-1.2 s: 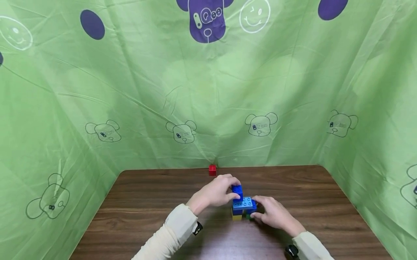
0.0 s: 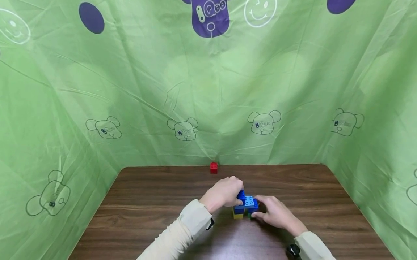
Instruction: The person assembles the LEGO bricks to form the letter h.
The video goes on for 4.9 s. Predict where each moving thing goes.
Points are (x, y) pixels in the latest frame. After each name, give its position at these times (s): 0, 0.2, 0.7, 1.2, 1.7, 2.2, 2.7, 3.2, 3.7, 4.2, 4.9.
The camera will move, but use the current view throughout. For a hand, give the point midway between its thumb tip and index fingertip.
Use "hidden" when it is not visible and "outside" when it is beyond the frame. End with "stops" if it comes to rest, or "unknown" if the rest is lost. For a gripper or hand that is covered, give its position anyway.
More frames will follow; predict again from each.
red square brick: (214, 168) (214, 168) (214, 168) (214, 168) (214, 168) (214, 168) (215, 170) (216, 172) (216, 174) (219, 171) (244, 188)
left hand: (240, 203) (240, 203) (241, 203) (240, 204) (241, 204) (244, 201) (225, 182) (216, 170) (215, 173) (220, 172) (246, 187)

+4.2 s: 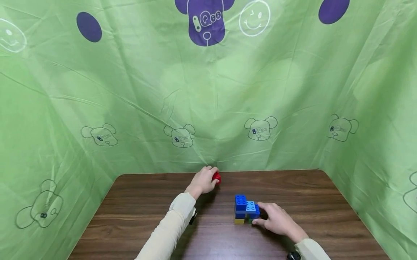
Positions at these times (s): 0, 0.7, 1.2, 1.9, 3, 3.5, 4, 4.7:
red square brick: (217, 178) (241, 194) stops
left hand: (218, 178) (244, 194) (243, 197) (244, 200) (239, 202) (238, 209) stops

